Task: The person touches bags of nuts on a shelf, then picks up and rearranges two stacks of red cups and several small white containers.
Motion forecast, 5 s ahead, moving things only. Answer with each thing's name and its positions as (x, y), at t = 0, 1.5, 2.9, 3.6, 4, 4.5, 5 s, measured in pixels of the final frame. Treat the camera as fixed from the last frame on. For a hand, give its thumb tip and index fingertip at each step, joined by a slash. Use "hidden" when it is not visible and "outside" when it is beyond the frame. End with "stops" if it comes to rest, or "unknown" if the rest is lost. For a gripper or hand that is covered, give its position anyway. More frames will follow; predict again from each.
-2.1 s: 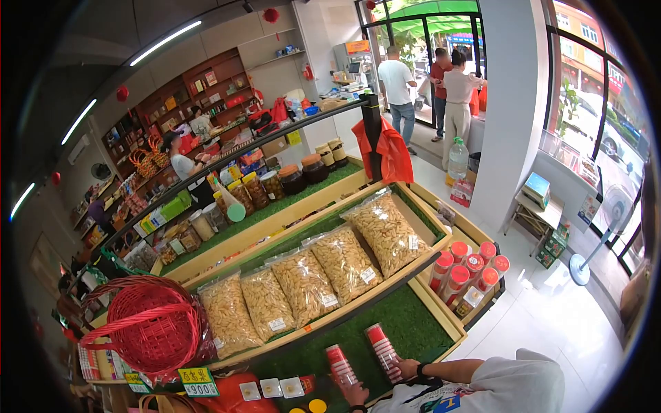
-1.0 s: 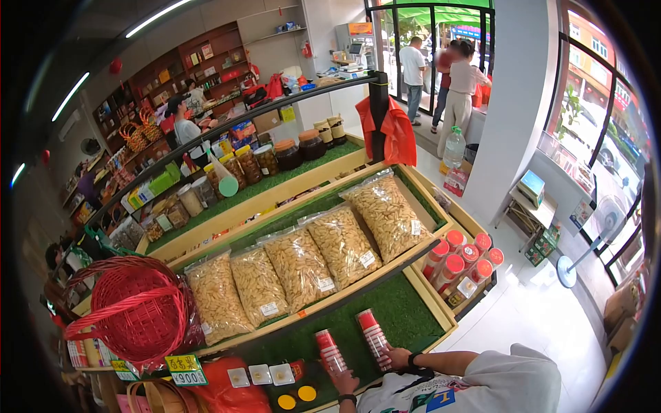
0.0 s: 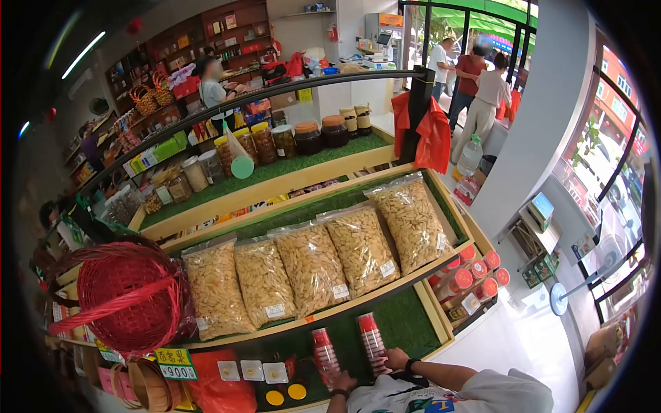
sleeve of red paper cups: (373, 344) (365, 345) (334, 367) (339, 363) (360, 364) stops
left hand: (357, 380)/(345, 371) (364, 356)/(357, 353) (336, 379)/(328, 374) (342, 377)/(336, 373) (345, 382)/(339, 378) (352, 381)/(348, 375) (365, 385)/(352, 373)
right hand: (385, 362)/(378, 355) (370, 360)/(374, 357) (348, 381)/(345, 368) (354, 377)/(355, 370) (375, 372)/(378, 369) (377, 376)/(379, 374) (373, 386)/(382, 383)

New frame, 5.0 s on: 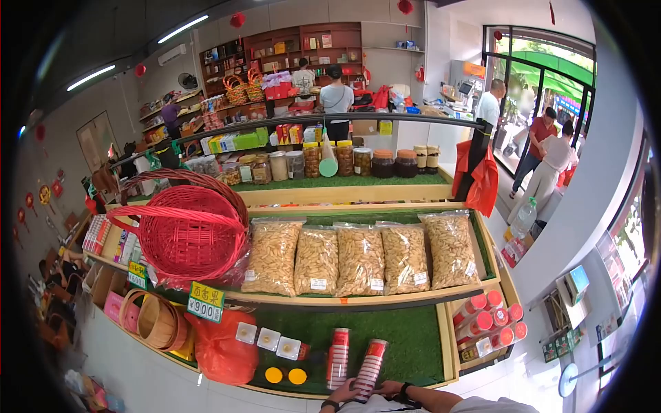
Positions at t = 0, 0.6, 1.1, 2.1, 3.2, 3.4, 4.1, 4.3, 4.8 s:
left hand: (362, 390)/(355, 378) (372, 391)/(365, 373) (362, 393)/(364, 382) (373, 395)/(374, 388) (375, 391)/(382, 388) (371, 392)/(376, 389) (363, 389)/(359, 375) (364, 392)/(366, 379) (373, 389)/(370, 373)
right hand: (369, 394)/(377, 396) (369, 382)/(370, 373) (381, 388)/(376, 382) (375, 370)/(372, 360) (380, 393)/(379, 386) (382, 398)/(377, 389) (383, 395)/(382, 377) (382, 398)/(381, 383) (377, 394)/(373, 380)

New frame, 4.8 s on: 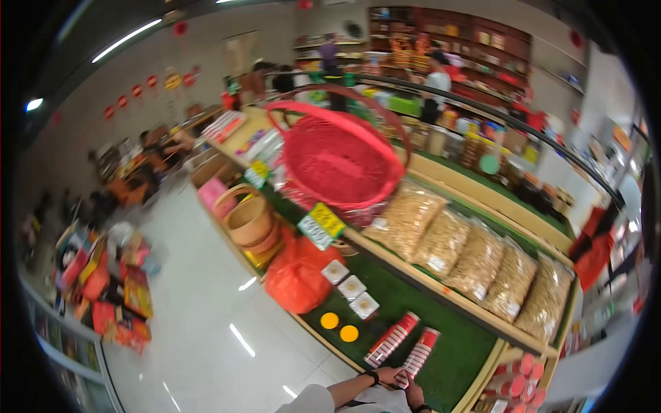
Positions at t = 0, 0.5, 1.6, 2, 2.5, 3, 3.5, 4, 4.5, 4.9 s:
sleeve of red paper cups: (417, 357) (410, 356) (418, 355) (438, 340) (447, 351) (447, 362) (498, 366) (523, 368) (519, 376) (457, 363)
left hand: (399, 384)/(408, 368) (396, 385)/(407, 374) (406, 374)/(406, 365) (409, 374)/(404, 351) (417, 363)/(421, 353) (437, 360)/(430, 347) (446, 368)/(440, 353) (451, 379)/(448, 360) (443, 389)/(444, 374) (417, 385)/(409, 366)
right hand: (398, 390)/(405, 376) (400, 386)/(404, 373) (408, 380)/(417, 372) (397, 376)/(402, 378) (410, 365)/(407, 372) (435, 365)/(433, 380) (446, 376)/(444, 378) (449, 386)/(450, 381) (437, 395)/(437, 391) (416, 391)/(414, 387)

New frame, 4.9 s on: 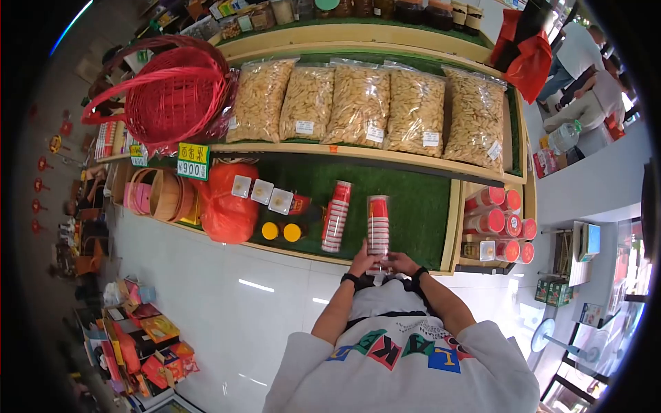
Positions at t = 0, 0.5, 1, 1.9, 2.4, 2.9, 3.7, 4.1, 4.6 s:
sleeve of red paper cups: (378, 230) (352, 211) (366, 219) (389, 230) (451, 247) (468, 252) stops
left hand: (382, 253)/(367, 236) (355, 238)/(355, 226) (353, 254)/(359, 240) (357, 254)/(354, 239) (390, 270)/(378, 255) (403, 274)/(391, 266) (419, 292)/(416, 288) (399, 274)/(377, 263) (411, 277)/(407, 273)
right hand: (381, 262)/(380, 257) (360, 243)/(369, 239) (352, 249)/(357, 245) (448, 256)/(447, 247) unknown

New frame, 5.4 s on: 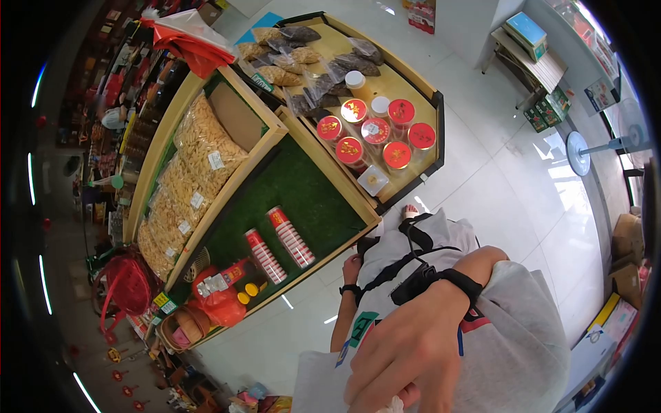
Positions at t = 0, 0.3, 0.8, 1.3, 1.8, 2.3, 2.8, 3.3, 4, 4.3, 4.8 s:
sleeve of red paper cups: (290, 237) (290, 237) (290, 237) (290, 237) (290, 237) (275, 238) (259, 243) (247, 249) (254, 255) (260, 252) (260, 253)
crumpled white tissue: (393, 406) hidden hidden hidden hidden hidden hidden (185, 309) (219, 324) (226, 328) (228, 326)
left hand: (359, 257)/(359, 254) (361, 253)/(360, 248) (363, 254)/(363, 248) (363, 253)/(362, 248) (357, 251)/(358, 246) (293, 247)/(287, 241) (305, 257)/(302, 245) (299, 258)/(304, 256) (300, 254)/(303, 248) (305, 255)/(306, 249) (306, 257)/(308, 253)

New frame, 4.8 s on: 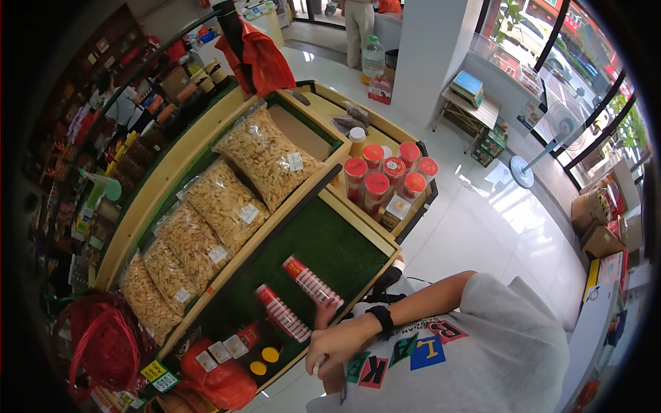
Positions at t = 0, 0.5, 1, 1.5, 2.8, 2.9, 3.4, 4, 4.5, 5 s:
sleeve of red paper cups: (313, 284) (318, 286) (322, 287) (318, 287) (315, 288) (314, 288) (311, 285) (307, 286) (300, 290) (282, 293)
crumpled white tissue: (318, 364) (329, 364) (331, 358) (330, 356) hidden hidden hidden hidden hidden hidden
left hand: (335, 302)/(334, 299) (336, 304)/(335, 300) (337, 304)/(336, 300) (335, 303)/(336, 302) (333, 304)/(332, 305) (334, 304)/(332, 305) (335, 303)/(324, 291) (331, 304)/(313, 290) (331, 304)/(310, 294) (330, 298)/(326, 290)
right hand: (323, 377)/(316, 373) (334, 362)/(327, 372) (339, 360)/(340, 367) (336, 356)/(334, 364) (339, 362)/(331, 365) (338, 362)/(331, 367) (339, 362)/(331, 366) (342, 360)/(333, 365) (342, 361)/(333, 367) (353, 356)/(353, 348)

